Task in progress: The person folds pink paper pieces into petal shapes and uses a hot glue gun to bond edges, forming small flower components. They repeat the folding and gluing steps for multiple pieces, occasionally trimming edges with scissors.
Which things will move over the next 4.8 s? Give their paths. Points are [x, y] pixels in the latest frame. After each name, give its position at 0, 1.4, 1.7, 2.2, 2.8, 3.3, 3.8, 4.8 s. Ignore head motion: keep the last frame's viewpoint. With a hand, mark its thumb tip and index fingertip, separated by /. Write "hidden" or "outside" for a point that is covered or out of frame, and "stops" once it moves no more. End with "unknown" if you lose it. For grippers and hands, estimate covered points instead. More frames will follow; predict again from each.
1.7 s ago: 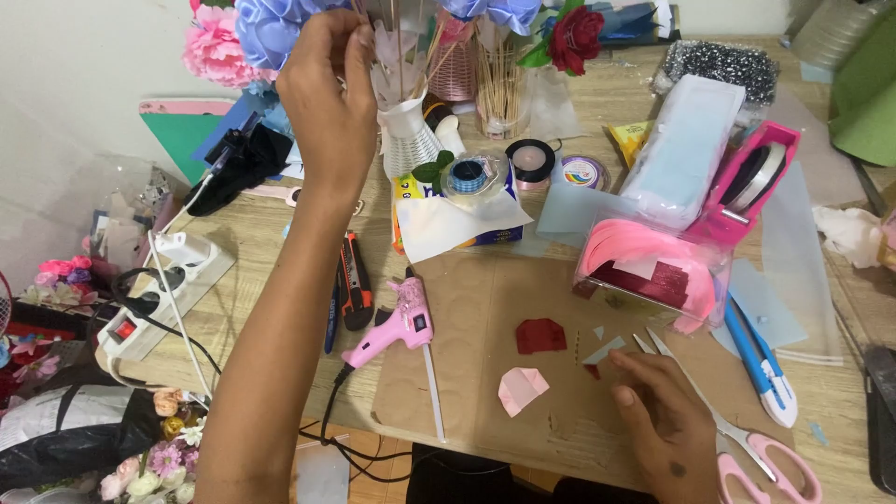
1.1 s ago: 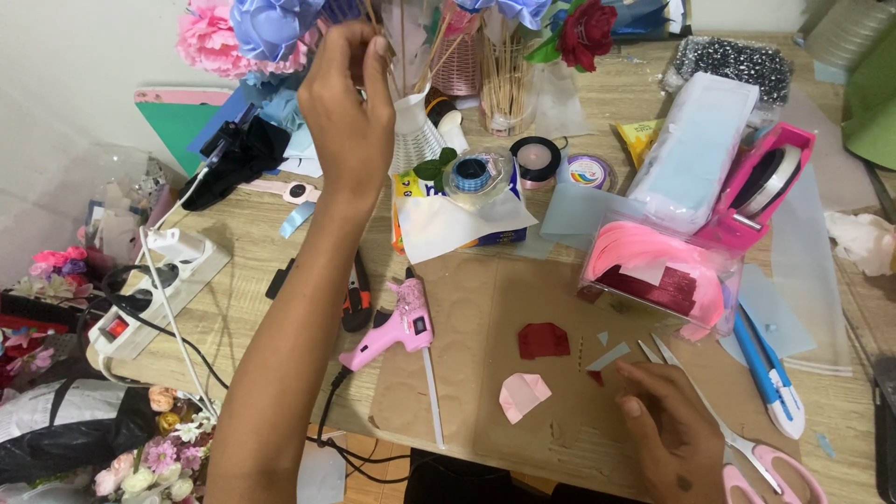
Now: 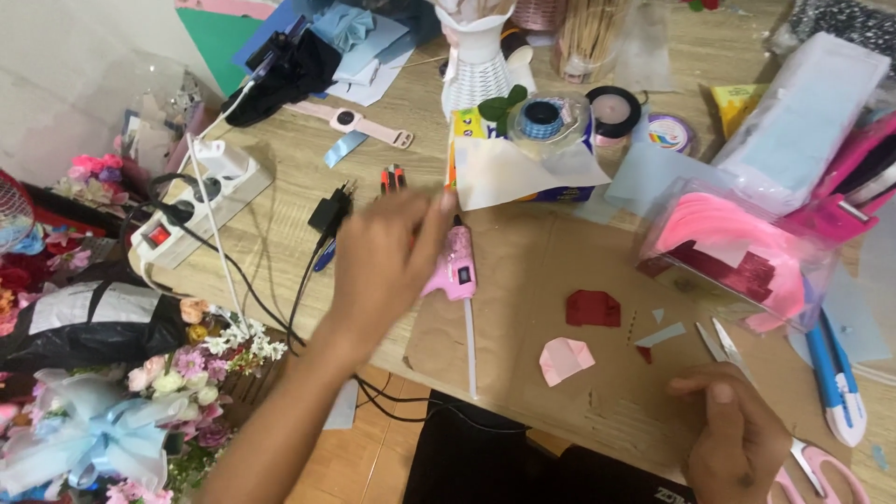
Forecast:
left hand: [443, 197]/[433, 249] [662, 495]/[675, 478] [676, 496]/[673, 472] [666, 471]/[697, 466] [671, 494]/outside [668, 461]/[647, 476] outside [642, 397]/[637, 388]
right hand: [721, 383]/[675, 392] [696, 497]/[683, 482] outside/[669, 491] [663, 476]/[692, 479] outside/[694, 446] outside/[692, 440] outside/[677, 440] outside/[638, 395]

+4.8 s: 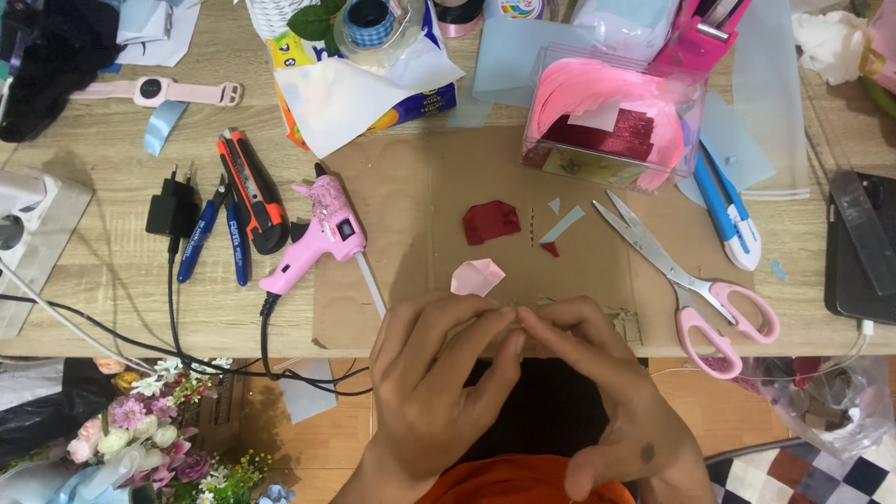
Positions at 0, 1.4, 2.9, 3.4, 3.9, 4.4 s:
rectangular pink paper piece: [594, 116] [594, 116] [600, 211] [483, 303] [482, 278] [487, 277]
folded pink petal: [477, 277] [477, 277] [475, 248] stops
left hand: [513, 325]/[508, 316] [440, 236]/[411, 271] [516, 313]/[487, 292] [503, 342]/[490, 325] [496, 325]/[478, 305] [497, 318]/[480, 303]
right hand: [584, 492]/[524, 316] [640, 282]/[692, 326] [625, 200]/[599, 192] [498, 297]/[491, 282] [507, 305]/[493, 287] [513, 304]/[495, 284]

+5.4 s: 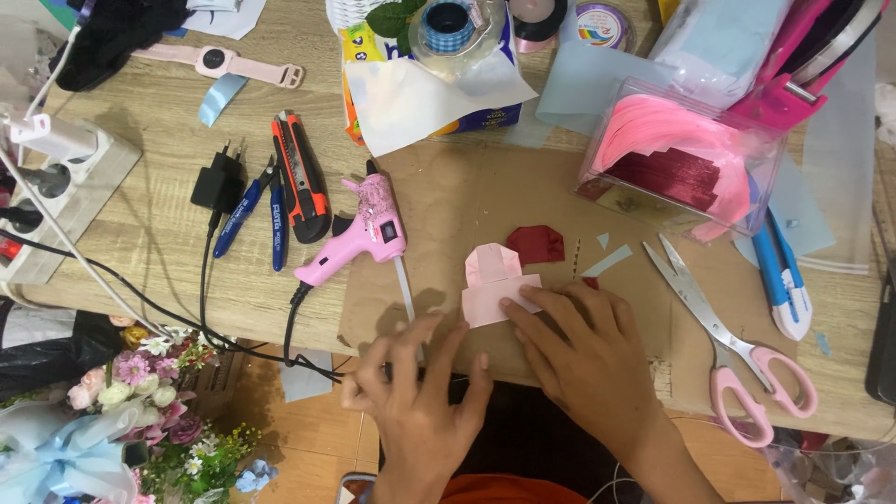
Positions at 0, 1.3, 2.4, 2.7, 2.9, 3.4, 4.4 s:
left hand: [476, 349]/[464, 329] [483, 337]/[473, 304] [466, 333]/[461, 310] [493, 363]/[480, 335] [489, 365]/[479, 338] [488, 364]/[473, 323] [490, 362]/[471, 323]
right hand: [519, 329]/[508, 307] [518, 343]/[493, 312] [521, 340]/[487, 301] [517, 353]/[505, 328] [517, 343]/[500, 320] [517, 345]/[499, 322] [508, 347]/[489, 309]

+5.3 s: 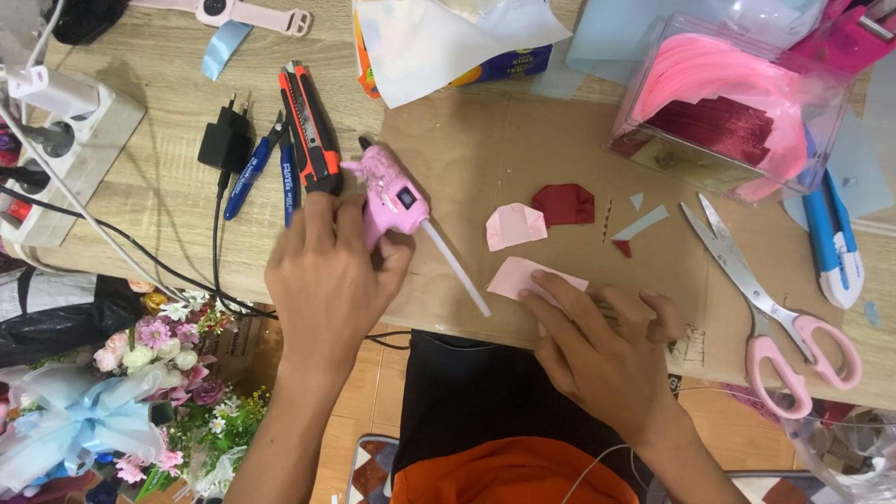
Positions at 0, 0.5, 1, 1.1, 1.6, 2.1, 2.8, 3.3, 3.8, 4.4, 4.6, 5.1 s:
pink hot glue gun: [386, 200] [330, 207] [420, 337] [435, 350] [462, 348] [466, 341] [470, 332] [470, 331] [422, 301] [387, 222] stops
left hand: [381, 226]/[358, 212] [321, 225]/[343, 195] [439, 371]/[451, 347] [449, 382]/[455, 345] [467, 366]/[454, 343] [466, 362]/[455, 341] [467, 358]/[450, 343] [466, 358]/[441, 356] [417, 343]/[386, 297] [489, 315]/[479, 286] [507, 304]/[502, 290] [508, 319]/[493, 287]

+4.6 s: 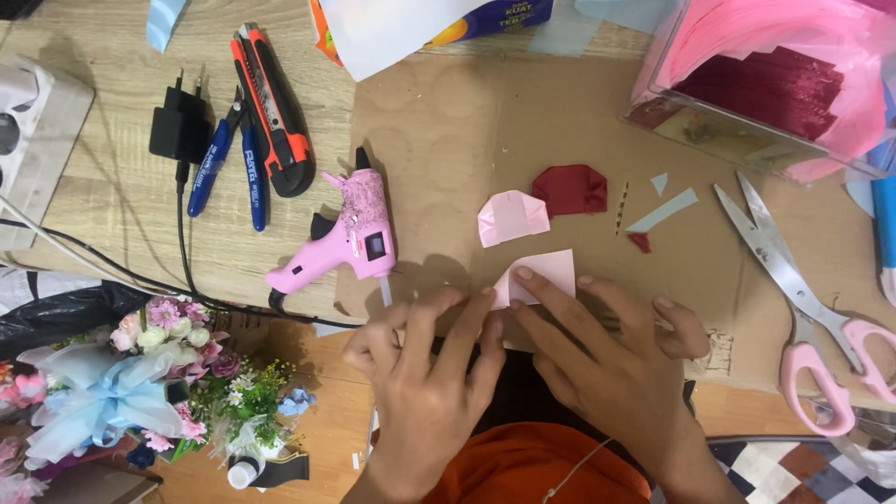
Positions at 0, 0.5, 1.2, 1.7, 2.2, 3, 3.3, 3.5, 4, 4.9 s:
rectangular pink paper piece: [533, 279] [525, 282] [515, 292] [503, 286] stops
left hand: [494, 316]/[489, 300] [494, 336]/[476, 299] [483, 325]/[488, 321] [493, 316]/[475, 314] [500, 308]/[479, 310] [499, 310]/[470, 302] [497, 310]/[470, 305] [498, 310]/[469, 303] [500, 309]/[472, 300] [492, 347]/[507, 316]
right hand: [549, 328]/[518, 303] [546, 334]/[516, 300] [533, 292]/[539, 317] [515, 350]/[511, 355] [526, 362]/[506, 338] [520, 357]/[504, 342] [522, 357]/[503, 342] [523, 363]/[502, 345] [527, 362]/[504, 344] [521, 362]/[508, 349]

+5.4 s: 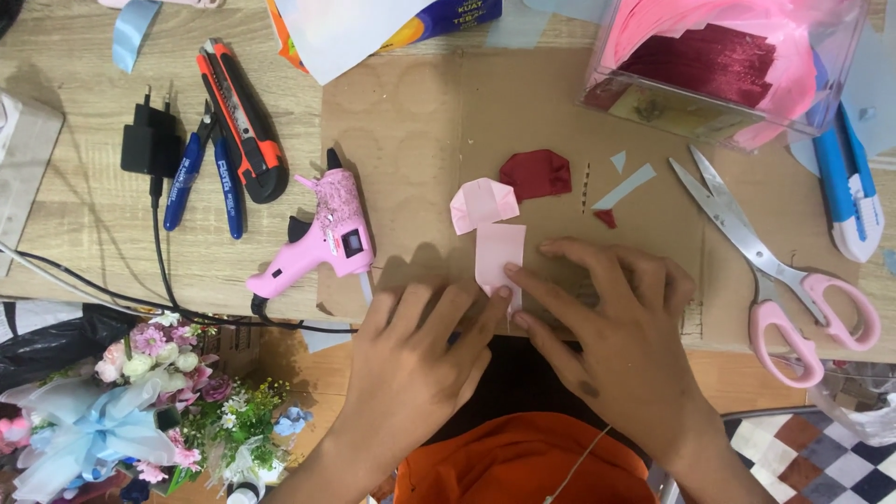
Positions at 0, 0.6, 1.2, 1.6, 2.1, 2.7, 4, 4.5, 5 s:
rectangular pink paper piece: [500, 262] [501, 264] [500, 262] [501, 264] [528, 257] [527, 255] [542, 277] [559, 273] [561, 299]
left hand: [482, 330]/[504, 290] [476, 345]/[478, 372] [482, 353]/[478, 383] [467, 340]/[471, 364] [449, 342]/[470, 345] [328, 347]/[335, 336] [511, 347]/[514, 353] [579, 344]/[510, 336] [517, 307]/[476, 298]
right hand: [520, 319]/[507, 273] [520, 319]/[511, 278] [521, 319]/[512, 277] [521, 319]/[512, 276] [510, 310]/[536, 277] [529, 301]/[514, 296] [568, 331]/[567, 297] [599, 333]/[548, 318] [659, 331]/[706, 317]

